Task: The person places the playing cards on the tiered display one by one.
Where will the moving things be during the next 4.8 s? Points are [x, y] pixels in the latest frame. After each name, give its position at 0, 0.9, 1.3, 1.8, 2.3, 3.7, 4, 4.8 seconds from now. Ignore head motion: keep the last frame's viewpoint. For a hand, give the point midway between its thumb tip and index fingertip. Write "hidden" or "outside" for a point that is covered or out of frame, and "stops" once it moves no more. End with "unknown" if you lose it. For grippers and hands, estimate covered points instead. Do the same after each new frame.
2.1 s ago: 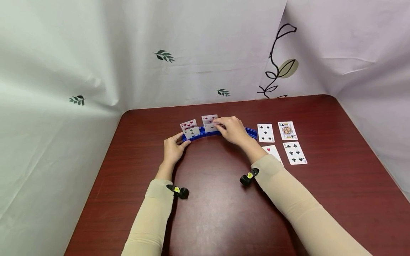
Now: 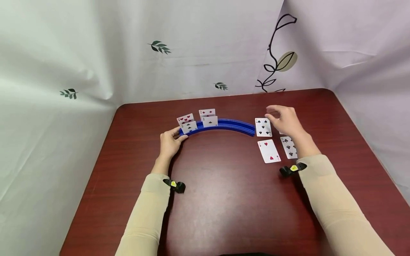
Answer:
king of clubs card: hidden [285, 124] [285, 124] [287, 122] [286, 120] [269, 111] [265, 110] [255, 110]
right hand: [266, 111] [284, 121] [284, 122] [286, 117] [289, 112] [274, 104] [269, 104] [257, 103]

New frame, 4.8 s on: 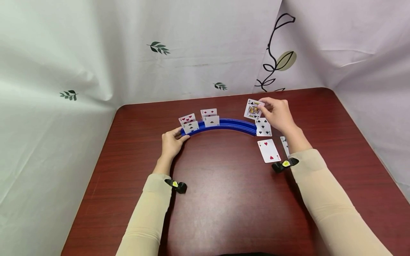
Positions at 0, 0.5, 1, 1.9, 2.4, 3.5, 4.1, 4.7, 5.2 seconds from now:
king of clubs card: [254, 110] [248, 110] [243, 110] [237, 112] [231, 114] stops
right hand: [257, 103] [251, 103] [246, 104] [238, 106] [232, 108] [232, 113] [241, 115] [251, 119] [257, 120]

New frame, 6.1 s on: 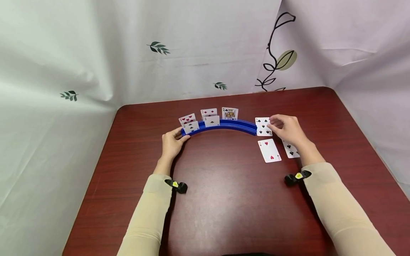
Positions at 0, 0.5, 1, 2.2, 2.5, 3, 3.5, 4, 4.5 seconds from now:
six of clubs card: [291, 149] [291, 149] [291, 149] [293, 146] [293, 147] [291, 139] [285, 127] [280, 121] [273, 117]
right hand: [268, 123] [273, 125] [278, 127] [288, 144] [289, 144] [291, 134] [291, 121] [286, 115] [277, 111]

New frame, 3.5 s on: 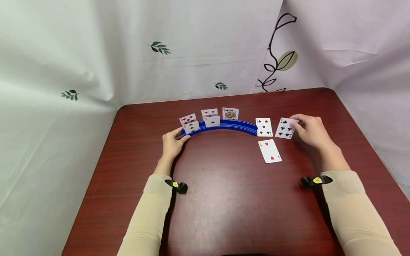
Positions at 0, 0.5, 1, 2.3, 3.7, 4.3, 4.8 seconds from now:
six of clubs card: [286, 128] [281, 122] [273, 118] [253, 119] [235, 121] [231, 121] [230, 121]
right hand: [291, 121] [286, 116] [278, 111] [257, 113] [237, 116] [231, 117] [230, 118]

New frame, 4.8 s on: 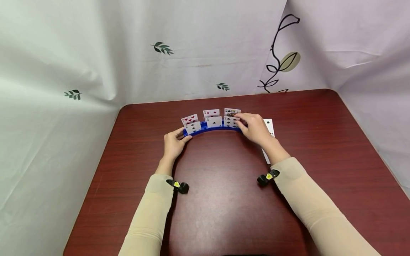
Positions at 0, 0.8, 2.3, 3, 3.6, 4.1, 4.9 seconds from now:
five of spades card: [268, 126] [268, 126] [267, 128] [268, 128] [270, 127] [273, 125] [272, 116]
right hand: [232, 118] [246, 116] [265, 123] [267, 126] [267, 125] [271, 118] [269, 109]

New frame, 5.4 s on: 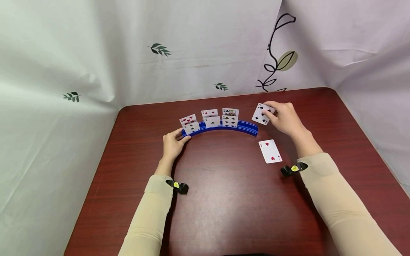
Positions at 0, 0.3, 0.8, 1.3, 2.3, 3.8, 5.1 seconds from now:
five of spades card: [263, 114] [259, 114] [253, 115] [250, 116] stops
two of hearts card: [270, 151] [270, 151] [270, 151] [270, 151] [270, 151] [271, 151] [263, 132]
right hand: [262, 108] [258, 108] [252, 108] [247, 111] [253, 121] [267, 147] [265, 129]

